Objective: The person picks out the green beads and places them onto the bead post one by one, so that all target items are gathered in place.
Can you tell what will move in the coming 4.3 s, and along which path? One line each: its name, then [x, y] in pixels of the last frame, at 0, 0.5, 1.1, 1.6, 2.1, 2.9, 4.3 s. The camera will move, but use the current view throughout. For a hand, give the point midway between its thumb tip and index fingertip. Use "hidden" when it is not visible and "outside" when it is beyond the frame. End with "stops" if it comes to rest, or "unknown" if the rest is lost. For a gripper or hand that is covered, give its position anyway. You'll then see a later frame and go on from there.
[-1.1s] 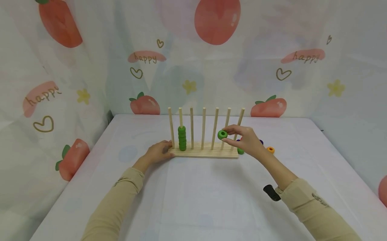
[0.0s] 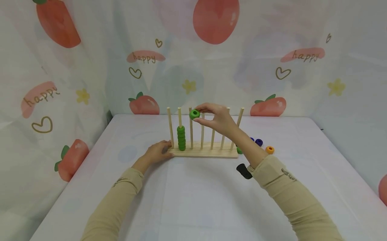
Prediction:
green wooden bead: [195, 114] [186, 107] [180, 104] [179, 106] [181, 124] stops
right hand: [202, 116] [192, 109] [187, 106] [185, 107] [186, 109] [189, 107] [214, 120]

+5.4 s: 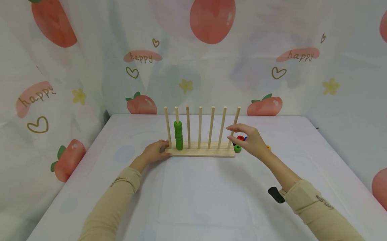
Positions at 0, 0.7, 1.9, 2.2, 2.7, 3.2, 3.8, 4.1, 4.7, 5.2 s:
right hand: [235, 134] [246, 139] [246, 144] [245, 148] stops

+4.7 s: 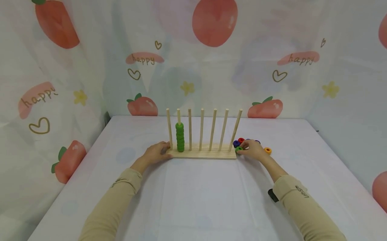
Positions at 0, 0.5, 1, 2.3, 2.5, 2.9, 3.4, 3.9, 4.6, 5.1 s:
green wooden bead: [239, 151] [239, 150] [243, 149] [231, 149] [223, 146] [213, 142] [205, 141] [199, 138] [189, 129] [187, 116]
right hand: [245, 150] [246, 150] [249, 149] [237, 149] [229, 147] [219, 143] [211, 142] [206, 139] [196, 129] [193, 117]

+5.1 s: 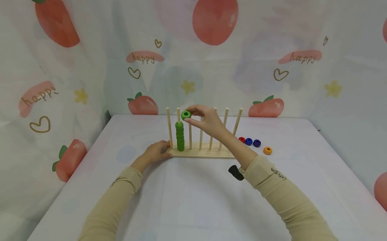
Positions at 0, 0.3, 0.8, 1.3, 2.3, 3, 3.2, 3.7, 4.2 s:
green wooden bead: [186, 115] [183, 111] [180, 105] [179, 103] [178, 106] [179, 120] stops
right hand: [192, 117] [190, 113] [187, 106] [185, 105] [185, 106] [186, 107] [186, 106] [197, 106] [207, 108]

